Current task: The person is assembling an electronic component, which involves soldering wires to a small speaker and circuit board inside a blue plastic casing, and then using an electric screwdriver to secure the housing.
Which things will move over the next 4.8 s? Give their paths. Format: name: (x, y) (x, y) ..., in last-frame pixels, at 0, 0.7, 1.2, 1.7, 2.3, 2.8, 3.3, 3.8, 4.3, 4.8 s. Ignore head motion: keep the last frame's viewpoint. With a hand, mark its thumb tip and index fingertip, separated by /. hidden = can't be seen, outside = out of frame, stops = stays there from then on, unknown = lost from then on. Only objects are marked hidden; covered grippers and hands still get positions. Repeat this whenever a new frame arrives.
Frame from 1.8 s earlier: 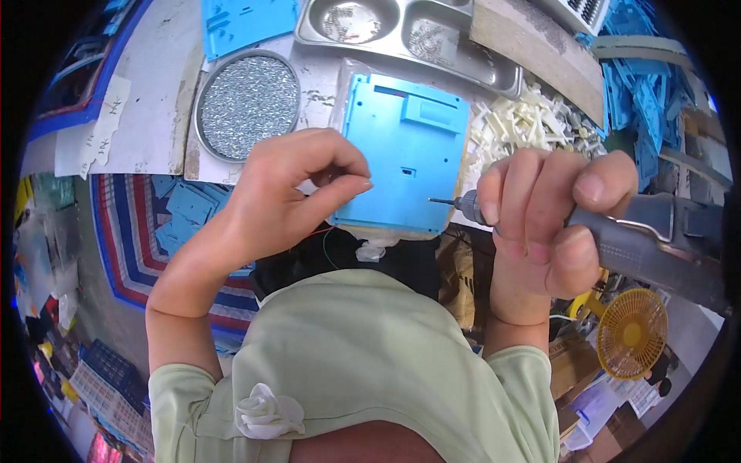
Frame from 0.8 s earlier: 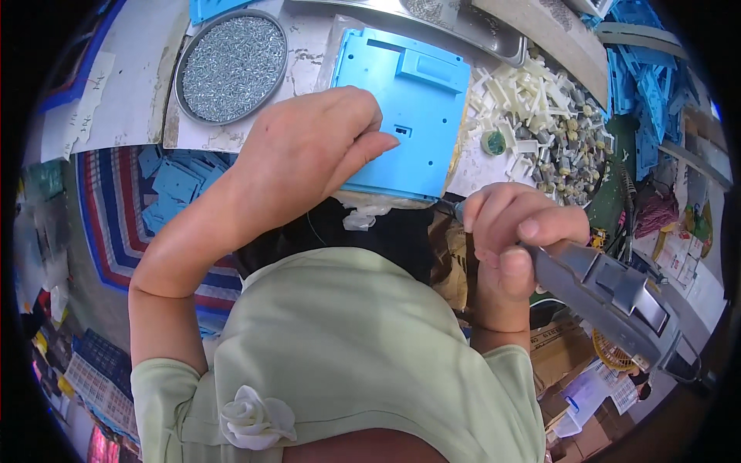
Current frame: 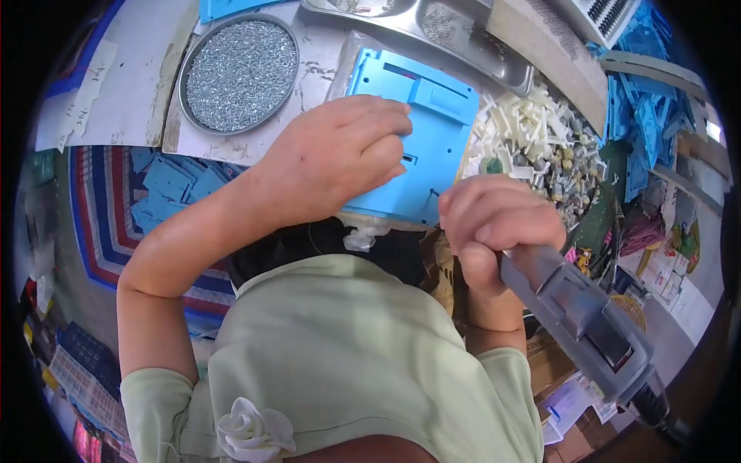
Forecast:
grey electric screwdriver: (567, 307) (642, 143) (675, 144) (653, 197) (661, 186) outside outside (589, 31) (581, 225) (497, 214)
left hand: (388, 170)/(376, 152) (386, 179)/(372, 157) (388, 186)/(376, 158) (375, 190)/(362, 167) (383, 178)/(366, 171) (347, 161)/(310, 150) (378, 186)/(353, 171) (371, 165)/(347, 150) (357, 171)/(341, 148) (258, 86)/(250, 79)
right hand: (448, 249)/(490, 235) (577, 105)/(585, 105) (645, 160)/(640, 89) (580, 295)/(611, 165) (631, 270)/(646, 153) outside outside (437, 41)/outside (439, 273)/(480, 118) (299, 193)/(353, 129)

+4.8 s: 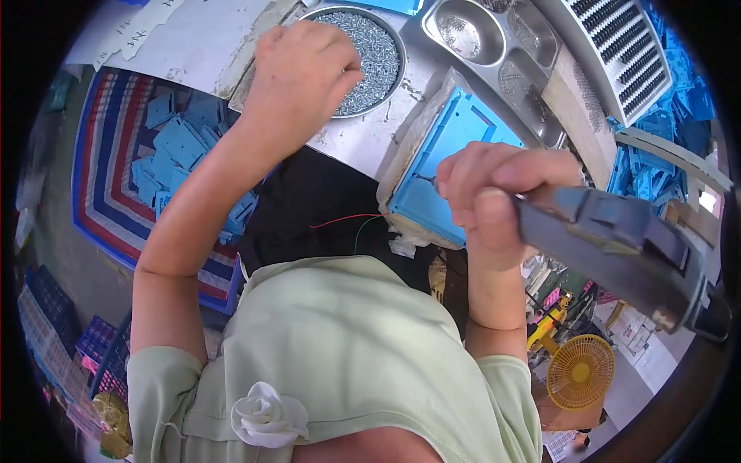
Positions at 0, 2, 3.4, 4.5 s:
grey electric screwdriver: (591, 237) (602, 233) (598, 229) (618, 285)
left hand: (355, 81)/(351, 71) (447, 183)/(477, 173) (478, 147)/(493, 126) (484, 141)/(504, 122)
right hand: (476, 196)/(507, 166) (583, 196)/(598, 190) (577, 189)/(592, 185) (609, 266)/(624, 247)

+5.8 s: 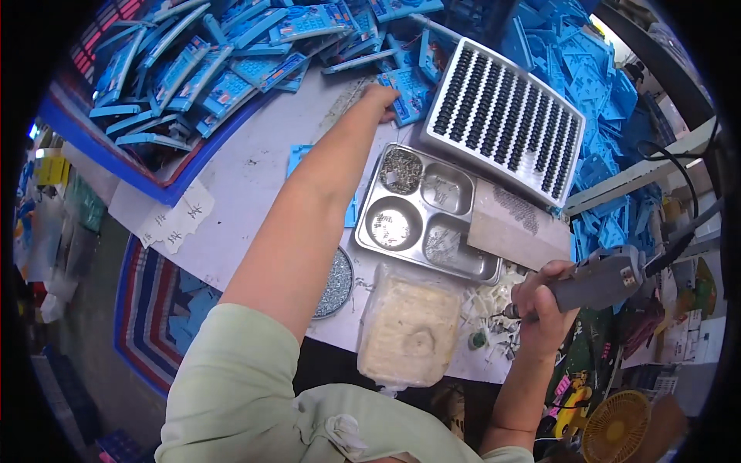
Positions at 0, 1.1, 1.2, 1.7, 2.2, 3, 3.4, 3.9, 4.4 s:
grey electric screwdriver: (585, 286) hidden hidden (547, 243) stops
open blue casing with circuit board: (405, 95) (422, 336) (416, 334) (413, 327) stops
left hand: (404, 90)/(396, 93) (363, 341)/(394, 321) (375, 375)/(402, 358) (393, 367)/(408, 350) (424, 316)/(427, 310) (424, 313)/(422, 310) (419, 311)/(424, 308) (417, 315)/(422, 311) (375, 309)/(384, 304)
right hand: (539, 288)/(551, 265) (452, 342)/(462, 301) (447, 345)/(458, 309) (439, 327)/(443, 321) (438, 340)/(443, 339) (439, 339)/(442, 333) (439, 331)/(443, 324) (432, 318)/(435, 317) (435, 318)/(439, 317)

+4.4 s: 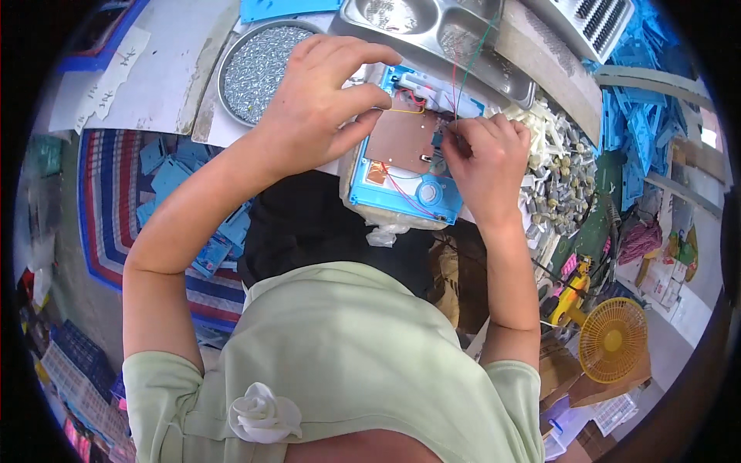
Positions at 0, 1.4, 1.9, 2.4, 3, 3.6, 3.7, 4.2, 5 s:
open blue casing with circuit board: (415, 145) (416, 140) (416, 139) (420, 141) (420, 143) (407, 159) (402, 161) (406, 149) (411, 147)
left hand: (366, 112)/(380, 101) (330, 214)/(325, 212) (323, 243)/(322, 237) (293, 224)/(292, 218) (333, 248)/(335, 222) (345, 220)/(349, 208) (342, 221)/(347, 212) (336, 215)/(350, 200) (338, 214)/(353, 196)
right hand: (449, 136)/(455, 134) (378, 215)/(382, 193) (364, 220)/(371, 196) (398, 218)/(408, 192) (360, 216)/(371, 199) (587, 11)/(589, 3) outside (536, 113)/(541, 100) (435, 206)/(436, 189)

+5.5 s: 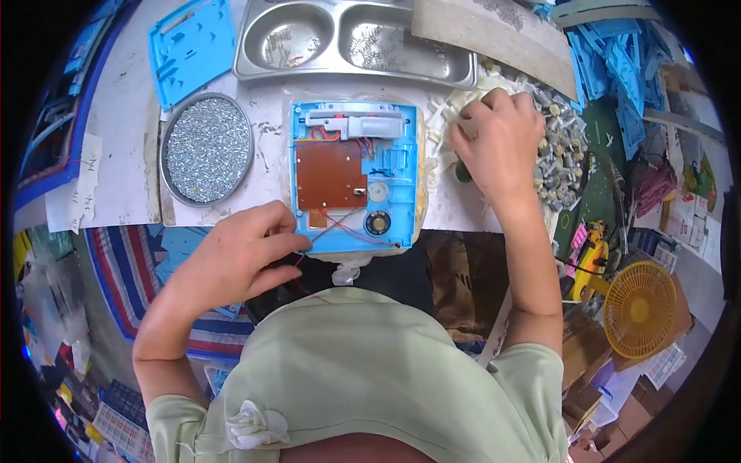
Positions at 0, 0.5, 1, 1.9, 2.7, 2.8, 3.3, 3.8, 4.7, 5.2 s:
white plastic latch: hidden (511, 152) (416, 269) (468, 262) (395, 196) (395, 194) (381, 198) (395, 203) stops
grey plastic knob: hidden hidden hidden hidden hidden hidden hidden (528, 197) (513, 192) (501, 188)
small metal spring: hidden hidden (353, 243) (441, 261) hidden hidden hidden hidden hidden hidden
left hand: (293, 274)/(301, 249) (396, 29)/(389, 22) (335, 256)/(344, 211) (395, 193)/(397, 180) (360, 172)/(354, 168) (361, 174)/(353, 171) (352, 176)/(353, 169) (344, 173)/(344, 169) (474, 225)/(455, 213) (510, 28)/(513, 21)
right hand: (466, 122)/(472, 116) (514, 155)/(522, 130) (407, 285)/(413, 253) (472, 281)/(456, 238) (412, 205)/(406, 188) (414, 204)/(411, 182) (398, 213)/(395, 202) (521, 193)/(528, 176) (475, 226)/(487, 202) (496, 214)/(495, 162)

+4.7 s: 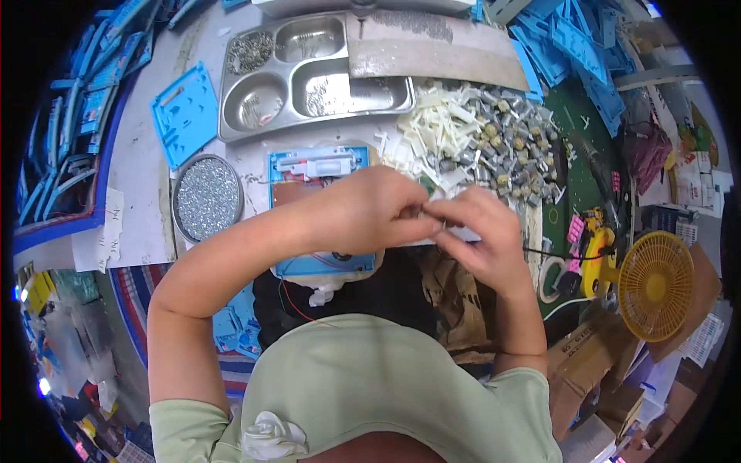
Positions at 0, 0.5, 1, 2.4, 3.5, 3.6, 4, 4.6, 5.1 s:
grey plastic knob: (472, 194) (451, 191) (472, 201) (370, 228) (360, 251) (363, 250) (404, 214) (360, 191) (358, 193)
left hand: (428, 230)/(413, 223) (448, 43)/(450, 36) (461, 31)/(455, 26) (358, 252)/(350, 228) (344, 253)/(337, 246) (343, 255)/(340, 245) (349, 216)/(346, 196) (328, 246)/(328, 234) (294, 264)/(292, 243)
right hand: (435, 233)/(434, 206) (449, 216)/(441, 169) (470, 222)/(471, 184) (378, 245)/(369, 206) (369, 259)/(364, 245) (370, 258)/(368, 243) (404, 224)/(411, 206) (364, 202)/(371, 183) (371, 198)/(372, 177)

